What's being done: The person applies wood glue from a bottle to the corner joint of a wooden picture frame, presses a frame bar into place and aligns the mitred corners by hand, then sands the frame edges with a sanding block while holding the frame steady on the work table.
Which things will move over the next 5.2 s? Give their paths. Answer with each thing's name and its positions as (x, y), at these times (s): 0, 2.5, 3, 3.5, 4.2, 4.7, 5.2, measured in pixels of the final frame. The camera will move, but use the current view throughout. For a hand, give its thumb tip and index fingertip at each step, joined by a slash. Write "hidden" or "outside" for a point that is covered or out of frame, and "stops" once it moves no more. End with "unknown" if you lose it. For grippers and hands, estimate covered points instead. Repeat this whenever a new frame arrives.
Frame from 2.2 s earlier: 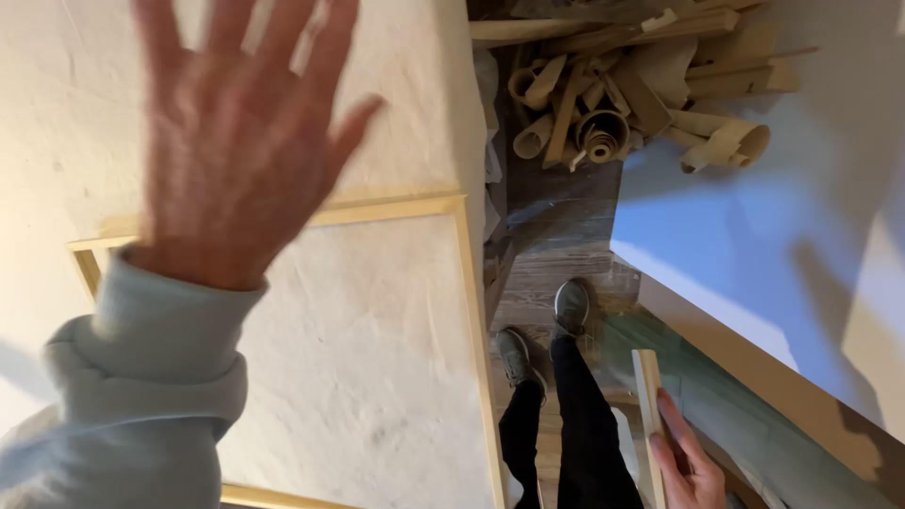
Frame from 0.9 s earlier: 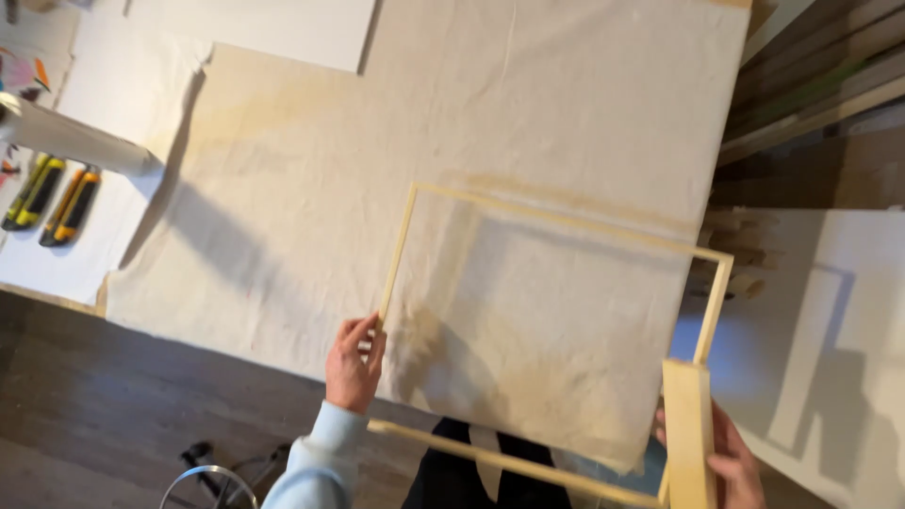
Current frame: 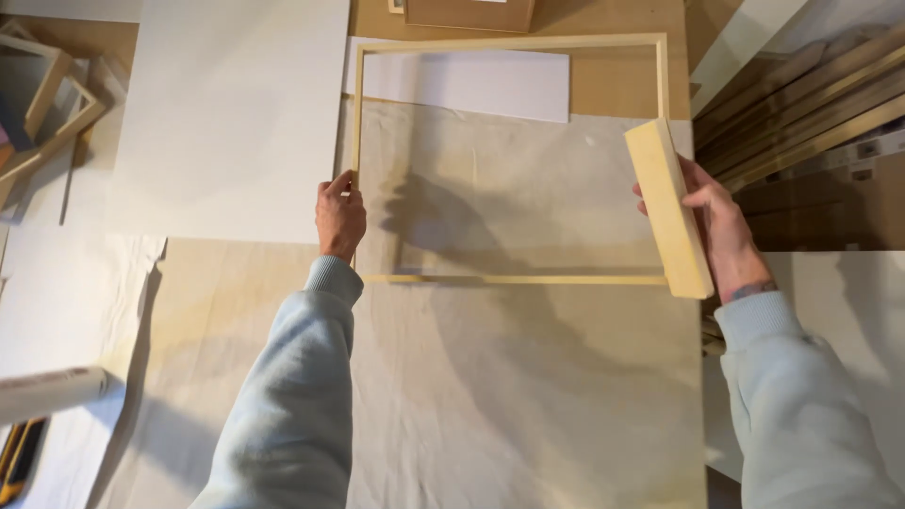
large rectangular wooden frame: (511, 161) hidden hidden (289, 362) hidden hidden hidden
wooden sanding block: (669, 208) hidden hidden hidden (678, 478) stops

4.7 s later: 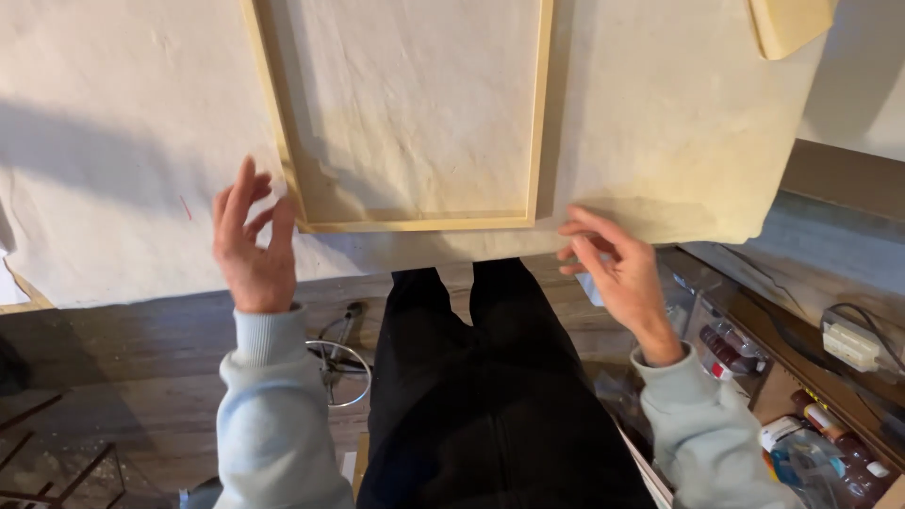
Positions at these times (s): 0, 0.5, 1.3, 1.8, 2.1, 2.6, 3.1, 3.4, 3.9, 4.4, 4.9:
small square wooden frame: (407, 99) (407, 99) (407, 99) (407, 99) (407, 99) (407, 99) (407, 99) (407, 99) (407, 99) (407, 99) (469, 158)
white glue bottle with brown nozzle: hidden hidden outside (339, 281) (665, 346) (798, 272) (765, 255) (758, 256) (748, 263) (751, 270) (833, 304)
left hand: (288, 200)/(251, 157) (197, 258)/(214, 250) outside (359, 310)/(313, 220) (622, 426)/(590, 321) (551, 283)/(570, 249) (545, 272)/(570, 241) (544, 269)/(568, 239) (544, 270)/(567, 238) (544, 272)/(567, 238) (627, 164)/(593, 106)
right hand: (578, 242)/(573, 207) (576, 258)/(569, 266) (442, 308)/(435, 306) (460, 271)/(386, 239) (726, 373)/(693, 306) (866, 314)/(878, 251) (810, 311)/(807, 240) (806, 319)/(796, 244) (771, 338)/(776, 256) (768, 345)/(781, 258) (882, 352)/(864, 274)

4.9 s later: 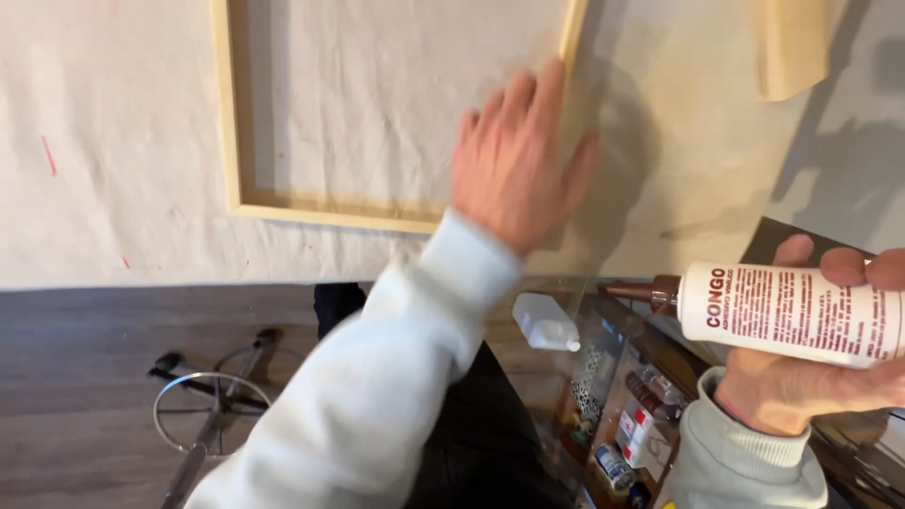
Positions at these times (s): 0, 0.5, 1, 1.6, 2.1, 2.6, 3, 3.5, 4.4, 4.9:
small square wooden frame: (396, 78) (347, 78) (340, 141) (340, 141) (340, 141) (340, 141) (373, 89) (343, 120) (346, 141) (346, 141)
white glue bottle with brown nozzle: (795, 312) (788, 298) (693, 266) (672, 264) (669, 273) (691, 284) (783, 317) (738, 289) (674, 253) (664, 262)
left hand: (587, 137)/(554, 59) (419, 233)/(441, 195) (440, 263)/(458, 225) (443, 263)/(462, 220) (445, 265)/(462, 221) (450, 256)/(465, 209) (561, 107)/(550, 41) (376, 218)/(388, 203) (434, 250)/(443, 220) (431, 253)/(440, 220)
right hand: (872, 361)/(843, 272) (882, 368)/(858, 268) (790, 338)/(764, 231) (743, 340)/(736, 233) (722, 348)/(728, 247) (695, 334)/(709, 249) (837, 377)/(818, 256) (821, 344)/(797, 240) (740, 309)/(742, 221) (725, 333)/(721, 231)

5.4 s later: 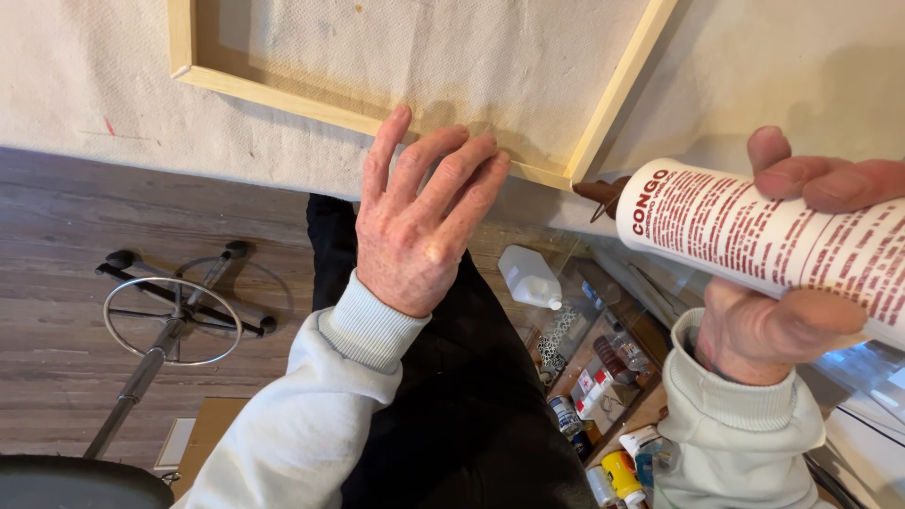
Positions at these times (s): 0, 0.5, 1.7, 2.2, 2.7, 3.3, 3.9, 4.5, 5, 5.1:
small square wooden frame: (410, 37) outside outside stops
white glue bottle with brown nozzle: (761, 235) outside (759, 244) (749, 260) (738, 278) (528, 195) outside outside hidden hidden
left hand: (484, 187)/(503, 153) (640, 34)/outside (461, 161)/(491, 122) (461, 155)/(488, 122) (461, 160)/(487, 122) (476, 345)/(423, 216) outside (81, 44)/outside (461, 221)/(490, 172) (451, 219)/(486, 170)
right hand: (823, 315)/(832, 207) outside (845, 293)/(839, 210) (793, 303)/(815, 230) (746, 315)/(821, 239) (682, 180)/(593, 140) (409, 331)/(406, 297) (559, 275)/(607, 215) (527, 281)/(537, 205) (526, 288)/(537, 212)

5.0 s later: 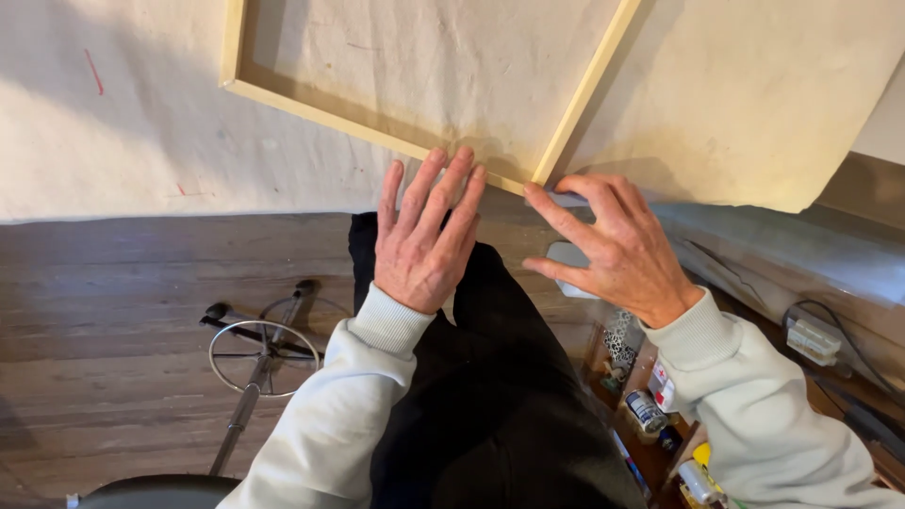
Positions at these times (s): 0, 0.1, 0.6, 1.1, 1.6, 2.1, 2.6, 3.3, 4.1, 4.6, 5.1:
small square wooden frame: (417, 45) (417, 45) (412, 11) (368, 34) (351, 57) (351, 57) (356, 36) (383, 43) (370, 46) outside (443, 24)
left hand: (465, 214)/(478, 165) (456, 213)/(475, 164) (579, 54)/outside (409, 174)/(430, 142) (396, 164)/(419, 135) (395, 165)/(418, 133) (567, 72)/outside (409, 151)/(427, 124) (416, 161)/(429, 125) (580, 40)/outside (426, 232)/(425, 137)
right hand: (534, 257)/(525, 186) (535, 263)/(527, 192) (636, 273)/(671, 203) (544, 253)/(560, 173) (518, 232)/(513, 164) (525, 231)/(513, 173) (581, 285)/(605, 223) (544, 233)/(552, 165) (533, 229)/(523, 178) (590, 270)/(612, 211) (605, 221)/(653, 148)

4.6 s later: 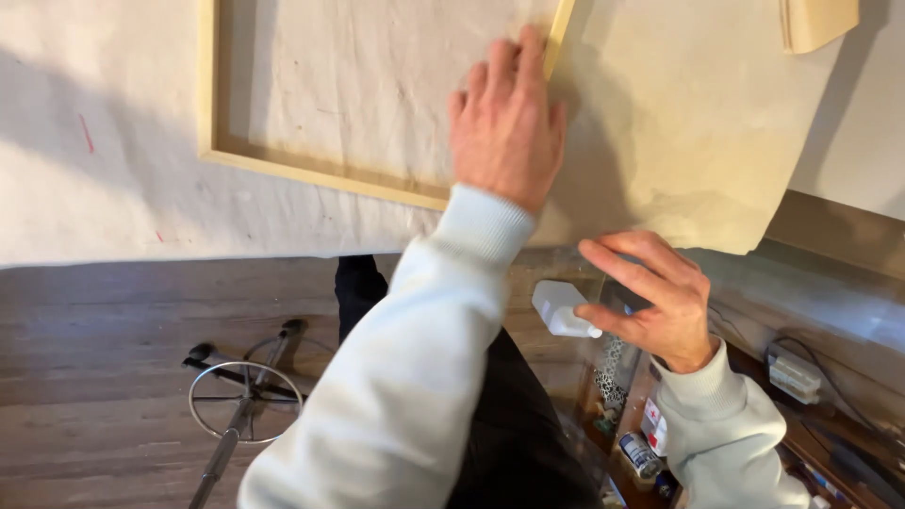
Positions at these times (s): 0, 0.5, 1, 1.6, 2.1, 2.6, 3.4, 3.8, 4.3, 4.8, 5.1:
small square wooden frame: (375, 64) (432, 86) (438, 103) (393, 97) (352, 121) (351, 128) stops
left hand: (554, 95)/(536, 22) (419, 267)/(417, 182) (360, 266)/(362, 261) (501, 208)/(515, 142) (435, 235)/(447, 206) (440, 228)/(450, 204) (483, 238)/(496, 210) (447, 259)/(458, 239) (462, 280)/(458, 266) (471, 275)/(451, 228) (448, 298)/(445, 279)
right hand: (573, 299)/(590, 244) (585, 254)/(623, 188) (581, 254)/(612, 193) (593, 231)/(636, 161) (530, 269)/(526, 213) (525, 268)/(511, 220) (516, 264)/(547, 182) (507, 281)/(515, 207) (551, 304)/(592, 208) (516, 303)/(527, 234) (646, 315)/(615, 198)

